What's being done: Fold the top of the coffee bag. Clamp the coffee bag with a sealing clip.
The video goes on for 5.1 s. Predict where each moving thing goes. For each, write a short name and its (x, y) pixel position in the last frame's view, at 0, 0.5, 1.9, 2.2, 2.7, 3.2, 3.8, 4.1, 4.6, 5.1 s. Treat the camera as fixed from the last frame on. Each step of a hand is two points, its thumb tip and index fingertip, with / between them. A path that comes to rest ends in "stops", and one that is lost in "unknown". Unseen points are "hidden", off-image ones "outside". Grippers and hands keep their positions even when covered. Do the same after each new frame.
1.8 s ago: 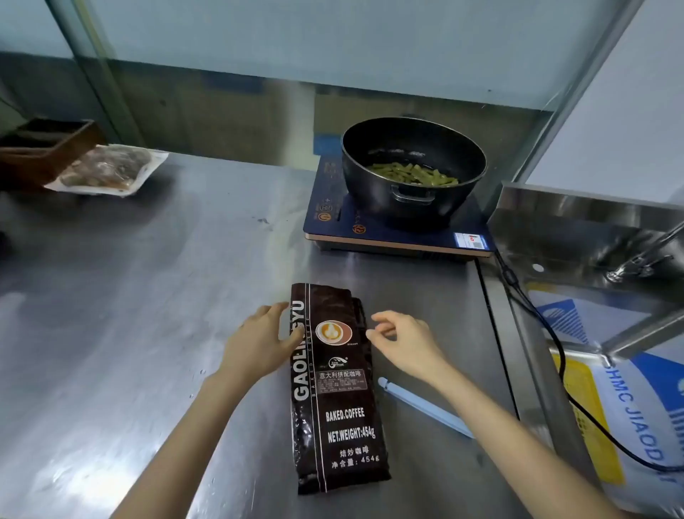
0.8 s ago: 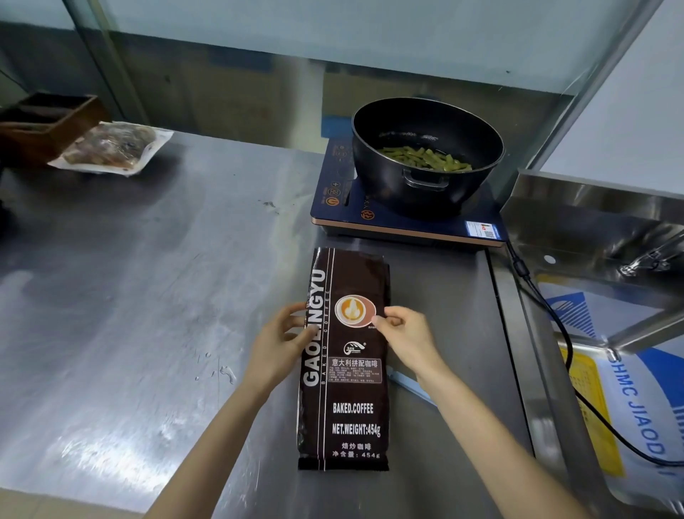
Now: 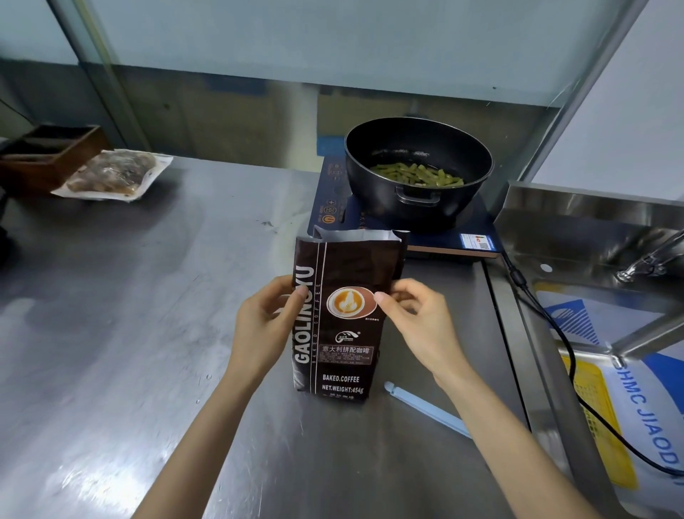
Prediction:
dark brown coffee bag: (343, 317) (346, 316) (353, 339) (354, 338) (354, 340) (359, 346) (361, 341) (361, 342) stops
light blue sealing clip: (433, 412) (433, 412) (433, 412) (433, 412) (433, 412) (433, 412) (433, 412) (433, 412) (439, 397) (468, 313)
left hand: (303, 286)/(315, 279) (300, 285)/(303, 269) (305, 291)/(318, 299) (320, 290)/(321, 296) (334, 323)/(333, 291) (332, 318)/(337, 308) (333, 312)/(338, 294) (332, 313)/(338, 296) (335, 315)/(336, 296) (354, 299)/(351, 286)
right hand: (376, 293)/(377, 291) (385, 290)/(388, 287) (410, 286)/(389, 293) (395, 302)/(387, 291) (390, 318)/(392, 285) (396, 317)/(397, 310) (421, 356)/(421, 336) (417, 411)/(417, 384) (434, 395)/(429, 384) (456, 312)/(450, 296)

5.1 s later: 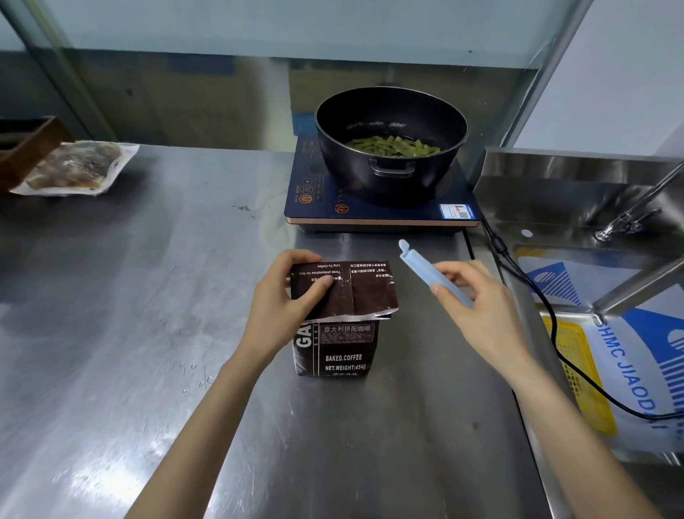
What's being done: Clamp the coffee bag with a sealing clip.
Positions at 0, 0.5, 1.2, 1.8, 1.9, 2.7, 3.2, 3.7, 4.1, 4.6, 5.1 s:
dark brown coffee bag: (340, 318) (338, 323) (337, 323) (337, 323) (337, 322) (336, 320) (334, 322) (331, 324) stops
light blue sealing clip: (440, 280) (377, 277) (378, 272) (384, 279) (380, 286) (390, 265) (340, 278) (320, 284) (317, 284) stops
left hand: (328, 276)/(323, 264) (324, 256)/(347, 262) (320, 250)/(343, 273) (313, 250)/(336, 271) (315, 249)/(337, 268) (324, 295)/(298, 236) (308, 288)/(291, 247) (293, 289)/(291, 265) (293, 284)/(290, 265) (290, 289)/(284, 270) (287, 285)/(281, 270)
right hand: (432, 281)/(425, 266) (381, 281)/(368, 257) (392, 259)/(384, 236) (414, 296)/(403, 289) (417, 309)/(408, 303) (438, 280)/(428, 271) (390, 285)/(379, 265) (372, 291)/(364, 268) (370, 288)/(363, 259) (283, 282)/(279, 267) (290, 280)/(286, 267)

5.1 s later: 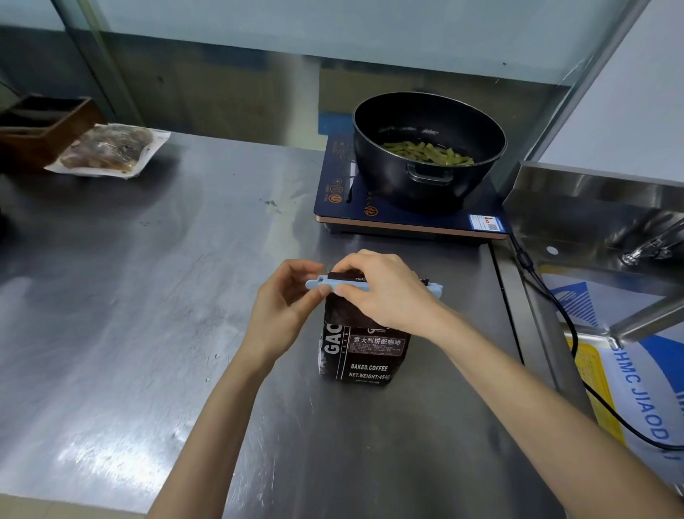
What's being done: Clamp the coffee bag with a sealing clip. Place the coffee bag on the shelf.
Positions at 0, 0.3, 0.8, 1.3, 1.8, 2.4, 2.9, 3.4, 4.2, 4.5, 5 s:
dark brown coffee bag: (366, 329) (366, 328) (367, 331) (370, 326) (368, 332) (377, 369) (464, 432) outside hidden hidden hidden
light blue sealing clip: (374, 287) (375, 287) (378, 291) (376, 285) (374, 292) (387, 326) (488, 391) outside hidden hidden hidden
left hand: (328, 283)/(325, 268) (330, 282)/(325, 272) (332, 286)/(340, 278) (344, 320)/(343, 291) (335, 324)/(340, 309) (339, 348)/(349, 348) (425, 401)/(446, 405) outside outside unknown
right hand: (332, 279)/(327, 265) (336, 276)/(330, 264) (349, 280)/(343, 260) (413, 324)/(414, 296) (400, 335)/(402, 314) (412, 376)/(419, 375) (508, 452)/(522, 462) outside unknown

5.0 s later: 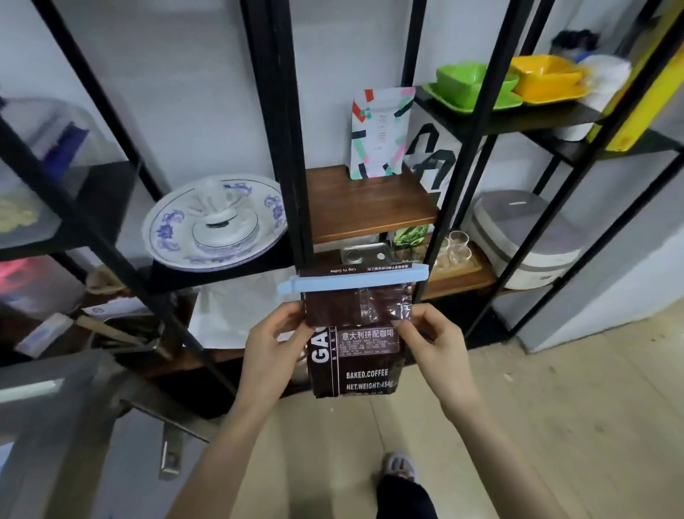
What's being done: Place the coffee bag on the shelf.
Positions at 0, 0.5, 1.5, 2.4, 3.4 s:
dark brown coffee bag: (356, 330) (418, 241) (361, 155) (329, 137) (328, 137)
light blue sealing clip: (354, 280) (413, 199) (357, 121) (320, 103) (320, 103)
left hand: (313, 319)/(322, 309) (384, 234)/(391, 219) (337, 147)/(336, 135) (304, 132)/(296, 120) (335, 150)/(305, 141)
right hand: (395, 319)/(392, 323) (442, 229)/(441, 228) (379, 149)/(381, 148) (346, 132)/(345, 133) (360, 143)/(362, 135)

